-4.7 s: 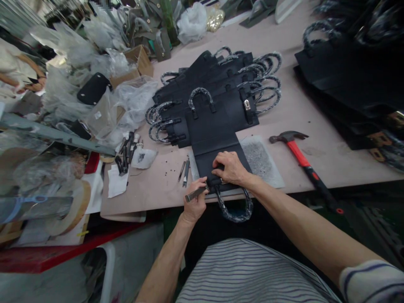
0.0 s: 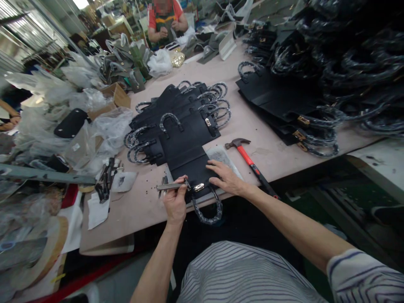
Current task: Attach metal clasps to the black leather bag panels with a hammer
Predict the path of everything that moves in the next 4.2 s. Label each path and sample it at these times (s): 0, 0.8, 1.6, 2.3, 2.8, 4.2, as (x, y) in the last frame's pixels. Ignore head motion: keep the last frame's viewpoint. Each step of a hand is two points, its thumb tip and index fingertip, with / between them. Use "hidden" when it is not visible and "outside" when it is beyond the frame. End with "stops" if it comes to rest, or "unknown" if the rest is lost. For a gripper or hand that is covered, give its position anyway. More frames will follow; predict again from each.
thick steel punch with wide tip: (172, 186) (192, 183) (203, 185) (206, 180) (206, 188) (209, 178)
left hand: (184, 184)/(183, 181) (203, 183)/(201, 179) (212, 186)/(210, 181) (213, 182)/(212, 179) (213, 184)/(214, 182) (212, 182)/(215, 177)
right hand: (211, 181)/(205, 170) (223, 189)/(215, 189) (224, 189)/(216, 188) (224, 189)/(216, 189) (214, 173)/(216, 173) (234, 160)/(235, 157)

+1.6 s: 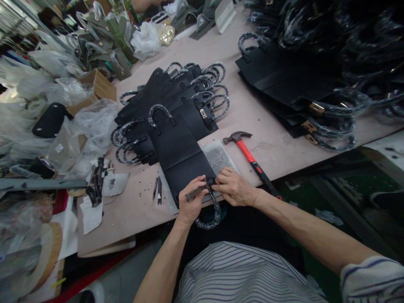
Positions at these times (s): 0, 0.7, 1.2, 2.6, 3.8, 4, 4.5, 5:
claw hammer with red and black handle: (251, 160) (251, 160) (251, 160) (249, 158) (259, 170) (262, 174) (256, 160) (256, 160)
thick steel punch with wide tip: (196, 192) (200, 186) (199, 195) (204, 182) (208, 177) (207, 178) (208, 178) (159, 172)
left hand: (207, 190)/(206, 184) (209, 186)/(208, 182) (208, 188)/(209, 185) (208, 184)/(211, 180) (208, 184)/(211, 184) (208, 184)/(210, 183) (208, 185)/(211, 183) (171, 173)/(172, 171)
right hand: (221, 192)/(212, 191) (221, 191)/(213, 191) (210, 173)/(212, 173) (233, 158)/(233, 155) unknown

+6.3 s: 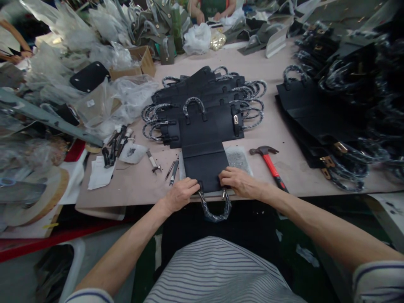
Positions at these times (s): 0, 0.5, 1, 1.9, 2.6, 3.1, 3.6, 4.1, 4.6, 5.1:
dark metal hole punch: (174, 172) (174, 172) (175, 167) (193, 174) (197, 178) (198, 178) (200, 179) (204, 180) (207, 181) (208, 179)
left hand: (193, 189)/(199, 190) (192, 191)/(201, 188) (176, 176)/(173, 175) (201, 178)/(197, 172) (204, 181)/(202, 177) (204, 181)/(202, 177) (204, 182)/(204, 178) (206, 182)/(209, 179) stops
right hand: (228, 184)/(224, 189) (233, 188)/(222, 185) (226, 177)/(220, 178) (227, 177)/(221, 178) (227, 177)/(222, 177) (227, 177)/(221, 177) (228, 177)/(222, 177) (228, 177)/(222, 177) (272, 174)/(275, 168) (266, 169)/(266, 176)

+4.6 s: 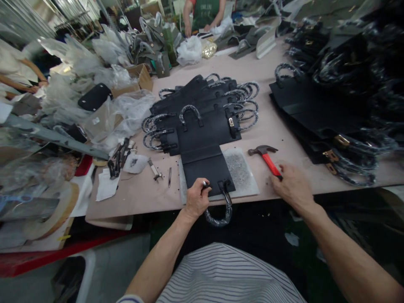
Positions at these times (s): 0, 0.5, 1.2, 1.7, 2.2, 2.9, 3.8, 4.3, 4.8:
claw hammer with red and black handle: (275, 170) (267, 170) (245, 195) (257, 189) (273, 172) stops
right hand: (272, 174)/(275, 167) (260, 170)/(262, 176) (247, 199)/(256, 207) (252, 196)/(263, 207) (269, 173)/(269, 178) (218, 190)/(214, 175) stops

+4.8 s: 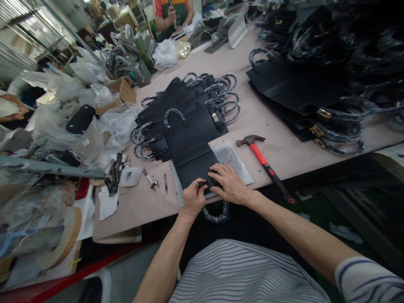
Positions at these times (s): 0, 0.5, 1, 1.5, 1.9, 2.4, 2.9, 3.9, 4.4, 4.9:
claw hammer with red and black handle: (263, 162) (263, 162) (254, 160) (265, 153) (241, 177) (260, 155) (260, 158) stops
dark metal hole punch: (201, 183) (204, 181) (202, 181) (203, 178) (204, 178) (203, 181) (180, 174) (171, 187) stops
thin steel punch: (166, 183) (166, 183) (166, 183) (166, 183) (166, 183) (166, 183) (166, 183) (164, 181) (176, 179) (194, 179)
left hand: (204, 185)/(206, 182) (205, 184)/(207, 181) (204, 185)/(206, 182) (205, 185)/(206, 182) (205, 185)/(207, 182) (206, 185)/(206, 181) (185, 174)/(187, 173) (167, 183)/(164, 185) (176, 175)/(173, 173) (197, 179)/(196, 179)
right hand: (213, 188)/(208, 175) (259, 165)/(264, 159) (250, 163)/(251, 167) (243, 176)/(247, 180) (241, 184)/(250, 188) (259, 157)/(261, 162) (212, 191)/(206, 174) stops

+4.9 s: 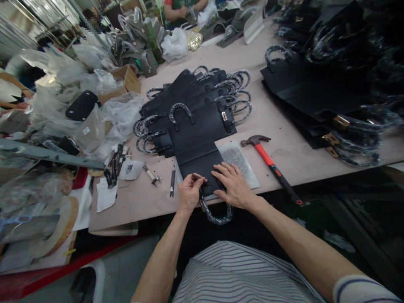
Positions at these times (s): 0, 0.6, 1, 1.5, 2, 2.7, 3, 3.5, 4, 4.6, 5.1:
claw hammer with red and black handle: (269, 162) (269, 162) (269, 162) (269, 162) (269, 163) (247, 188) (245, 192) (252, 186) (250, 189) (259, 170) (267, 165)
thin steel punch: (199, 178) (201, 179) (204, 182) (205, 183) (206, 184) (209, 184) (208, 183) stops
left hand: (202, 179)/(201, 179) (203, 180)/(203, 179) (205, 183)/(208, 183) stops
right hand: (216, 191)/(212, 173) (216, 191)/(212, 173) (216, 191)/(212, 173) (215, 191)/(212, 174) (270, 171)/(273, 168) (248, 193)/(259, 199) (250, 194)/(261, 201) (252, 193)/(261, 200) (251, 197)/(260, 204) (255, 175)/(264, 185) (223, 182)/(220, 165)

